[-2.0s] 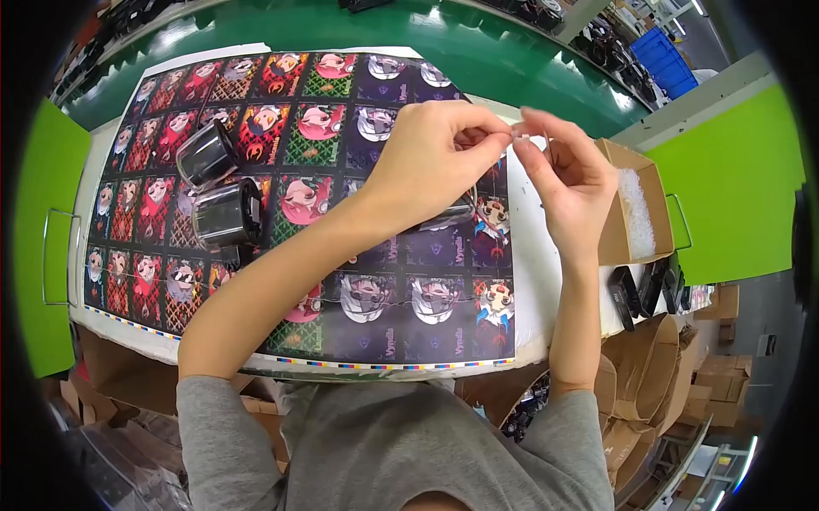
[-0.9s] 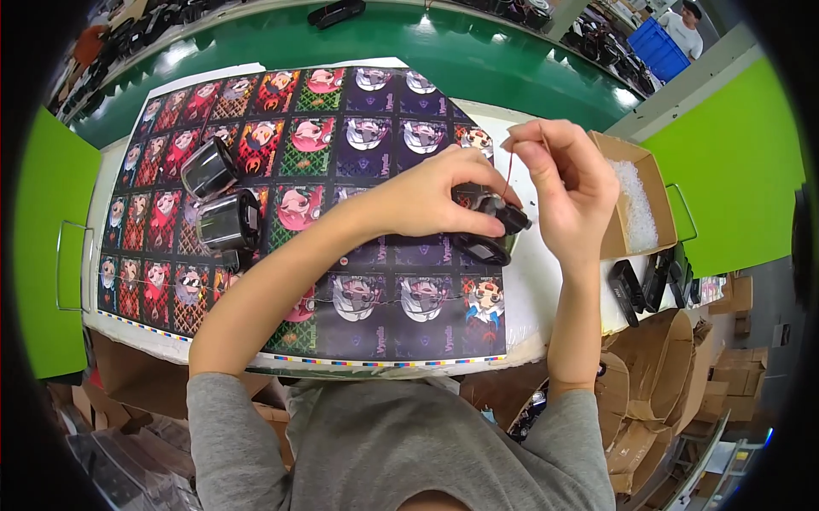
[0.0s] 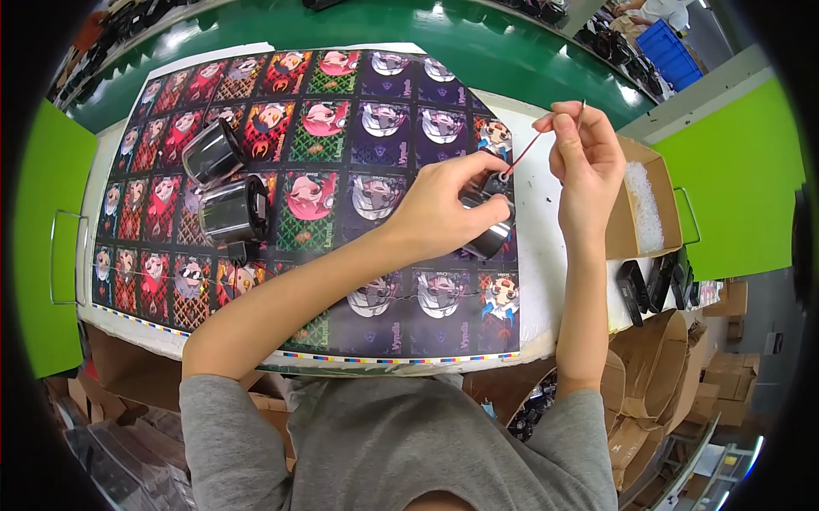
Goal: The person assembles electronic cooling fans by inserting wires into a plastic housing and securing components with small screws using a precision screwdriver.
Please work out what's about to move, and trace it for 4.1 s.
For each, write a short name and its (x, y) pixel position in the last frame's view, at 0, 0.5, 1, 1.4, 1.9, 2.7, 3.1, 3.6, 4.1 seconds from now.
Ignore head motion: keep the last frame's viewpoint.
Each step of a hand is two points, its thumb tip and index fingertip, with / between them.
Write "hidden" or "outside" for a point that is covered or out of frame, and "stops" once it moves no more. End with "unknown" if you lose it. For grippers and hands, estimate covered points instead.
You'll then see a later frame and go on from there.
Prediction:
black cylindrical housing with red wires: (486, 220) (472, 201) (464, 181) (468, 186) (469, 190) (472, 187) (468, 184) (459, 164) (461, 150)
small thin metal screwdriver: (581, 115) (564, 124) (541, 139) (524, 150) (503, 163) hidden hidden hidden hidden
left hand: (494, 206)/(504, 174) (481, 167)/(493, 149) (468, 157)/(472, 127) (472, 158)/(482, 128) (479, 163)/(485, 130) (477, 160)/(483, 134) (475, 155)/(478, 129) (463, 149)/(466, 114) (476, 146)/(469, 128)
right hand: (563, 113)/(555, 108) (552, 120)/(547, 94) (502, 153)/(496, 134) (491, 154)/(496, 148) (493, 163)/(491, 143) (494, 160)/(490, 141) (509, 159)/(497, 138) (495, 162)/(483, 135) (489, 161)/(481, 133)

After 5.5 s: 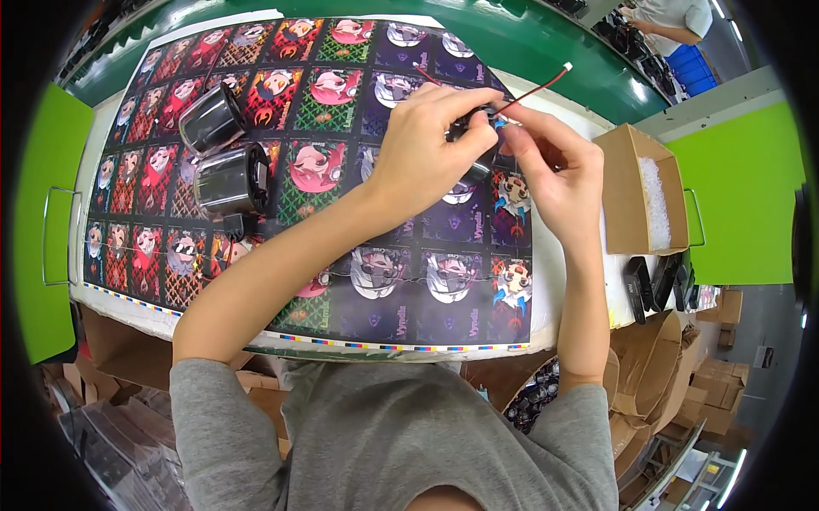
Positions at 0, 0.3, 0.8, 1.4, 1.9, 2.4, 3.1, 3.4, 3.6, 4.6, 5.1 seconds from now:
black cylindrical housing with red wires: (476, 151) (475, 149) (468, 131) (467, 136) (477, 141) (479, 147) (467, 169) (456, 173) (455, 176) (475, 142) (500, 131)
small thin metal screwdriver: hidden hidden hidden hidden hidden hidden hidden hidden hidden (637, 121) (596, 147)
left hand: (486, 122)/(492, 99) (479, 120)/(492, 91) (489, 124)/(488, 96) (486, 126)/(491, 101) (488, 130)/(490, 99) (489, 124)/(495, 104) (490, 126)/(502, 119) (488, 130)/(497, 125) (490, 132)/(498, 130) (489, 76)/(513, 84) (483, 68)/(519, 54)
right hand: (512, 129)/(508, 107) (511, 134)/(507, 111) (510, 139)/(502, 114) (516, 133)/(509, 114) (518, 129)/(507, 112) (518, 127)/(512, 109) (530, 135)/(532, 132) (526, 135)/(528, 141) (527, 140)/(529, 144) (612, 121)/(590, 110) (550, 143)/(540, 100)

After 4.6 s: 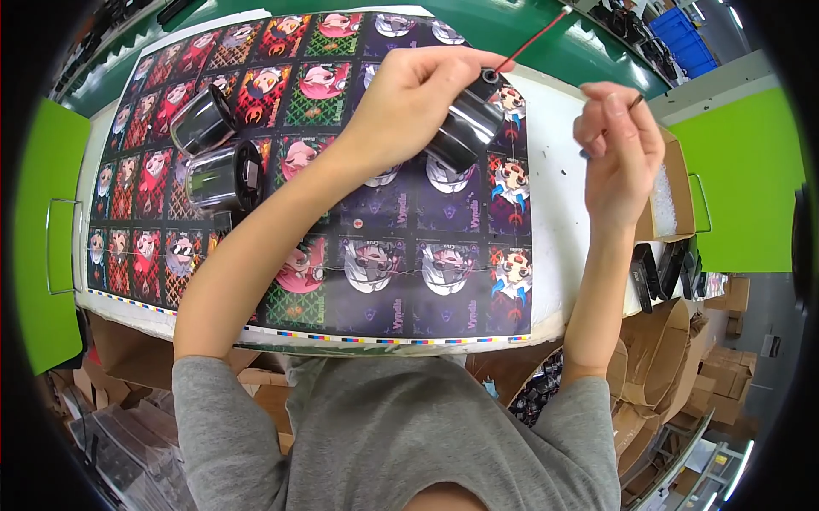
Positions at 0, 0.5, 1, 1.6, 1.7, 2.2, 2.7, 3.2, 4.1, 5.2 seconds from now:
black cylindrical housing with red wires: (463, 128) (484, 114) (495, 144) (485, 153) (485, 153) (488, 154) (437, 111) (336, 46) outside outside
black cylindrical housing with red wires: (202, 121) (202, 121) (202, 121) (202, 121) (202, 121) (202, 121) (202, 121) (202, 121) (209, 117) (420, 180)
small thin metal screwdriver: (636, 101) (593, 128) (586, 138) (564, 131) (564, 131) (576, 119) hidden hidden hidden (609, 115)
left hand: (477, 60)/(504, 67) (469, 51)/(506, 35) (486, 85)/(518, 63) (473, 75)/(506, 60) (471, 74)/(507, 61) (476, 77)/(504, 48) (465, 20)/(464, 22) outside (248, 51)/(249, 57) (514, 107)/(511, 110)
right hand: (610, 101)/(586, 91) (544, 126)/(531, 82) (516, 108)/(516, 80) (507, 109)/(502, 92) (508, 109)/(502, 88) (523, 124)/(509, 91) (657, 85)/(645, 76) (642, 220)/(647, 218) (555, 151)/(550, 144) (545, 99)/(538, 81)

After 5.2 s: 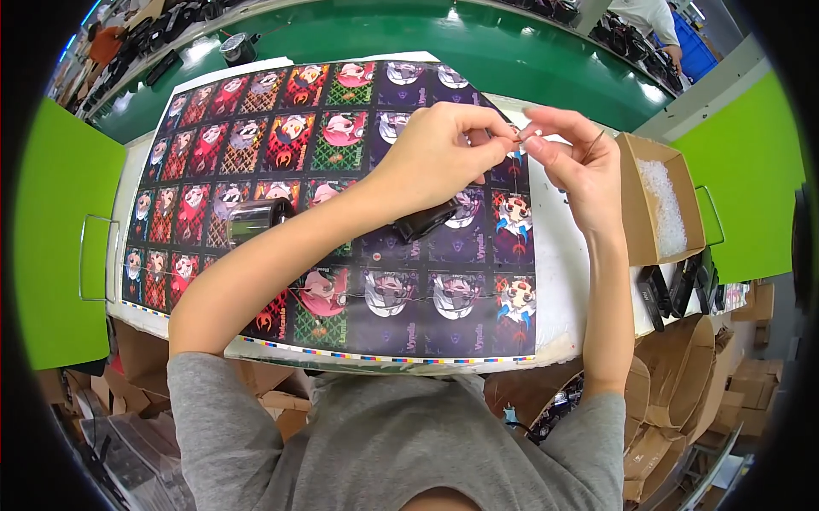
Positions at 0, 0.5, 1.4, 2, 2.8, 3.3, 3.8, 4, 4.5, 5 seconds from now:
black cylindrical housing with red wires: (425, 217) (448, 220) (458, 202) (459, 200) (444, 189) (458, 172) (463, 172) (464, 173) (448, 169) (451, 164)
small thin metal screwdriver: (594, 142) (582, 136) (588, 164) hidden hidden hidden hidden hidden hidden hidden
left hand: (507, 145)/(506, 148) (481, 196)/(477, 171) (466, 186)/(466, 161) (466, 184)/(457, 154) (460, 171)/(448, 148) (460, 175)/(451, 145) (473, 179)/(455, 156) (467, 180)/(460, 149) (463, 170)/(459, 141) (463, 171)/(454, 142)
right hand: (533, 135)/(527, 118) (552, 131)/(550, 127) (524, 149)/(523, 109) (482, 179)/(479, 170) (508, 187)/(486, 143) (498, 188)/(482, 162) (493, 179)/(482, 161) (493, 183)/(484, 166) (486, 186)/(471, 164) (536, 143)/(524, 111)

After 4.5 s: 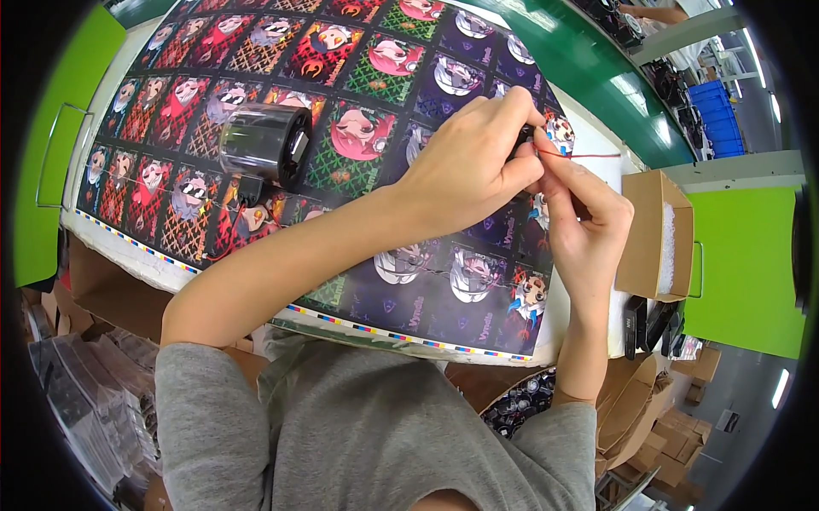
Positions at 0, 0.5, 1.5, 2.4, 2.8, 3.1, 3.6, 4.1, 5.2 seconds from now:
black cylindrical housing with red wires: (522, 143) (532, 139) (537, 148) (544, 145) (538, 160) (533, 172) (524, 191) (502, 180) (480, 212)
left hand: (529, 149)/(534, 119) (529, 150)/(530, 117) (532, 157)/(540, 129) (534, 160)/(533, 130) (527, 161)/(533, 134) (528, 161)/(537, 140) (541, 142)/(537, 136) (504, 115)/(529, 128) (476, 152)/(497, 157)
right hand: (546, 174)/(543, 147) (617, 156)/(626, 122) (551, 179)/(553, 149) (556, 172)/(557, 144) (556, 176)/(558, 145) (557, 176)/(561, 151) (561, 162)/(564, 140) (690, 194)/(685, 199) (671, 214)/(672, 215)

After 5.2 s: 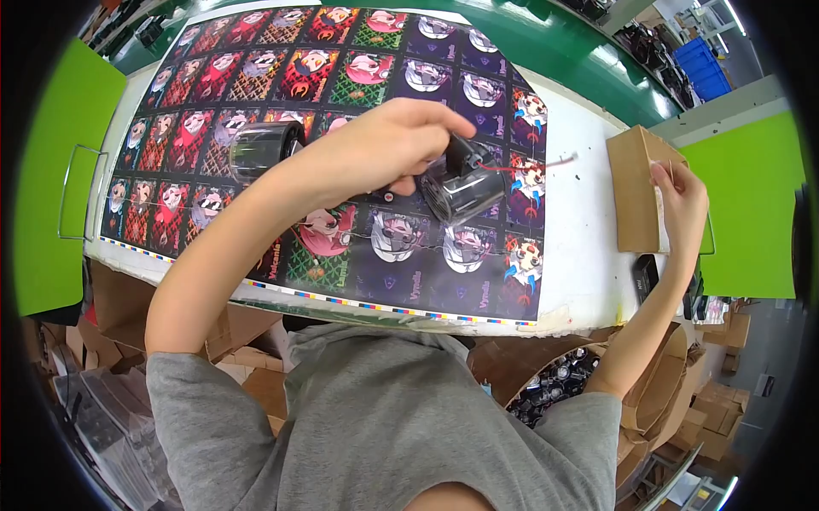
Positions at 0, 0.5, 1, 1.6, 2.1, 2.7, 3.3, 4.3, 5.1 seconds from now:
black cylindrical housing with red wires: (461, 187) (421, 183) (423, 221) (454, 204) (454, 199) (454, 199) (457, 196) (458, 198) (474, 205)
left hand: (445, 133)/(470, 137) (411, 157)/(407, 146) (456, 192)/(474, 176) (552, 123)/(552, 129) (547, 110)/(547, 116) (550, 117)/(550, 123) (538, 101)/(543, 111) (546, 111)/(550, 119) (503, 183)/(507, 142)
right hand: (663, 169)/(666, 172) (586, 162)/(588, 154) (542, 166)/(530, 149) (574, 119)/(564, 96) (581, 120)/(581, 97) (567, 120)/(566, 96) (576, 109)/(579, 80) (568, 110)/(604, 64) (571, 99)/(571, 97)

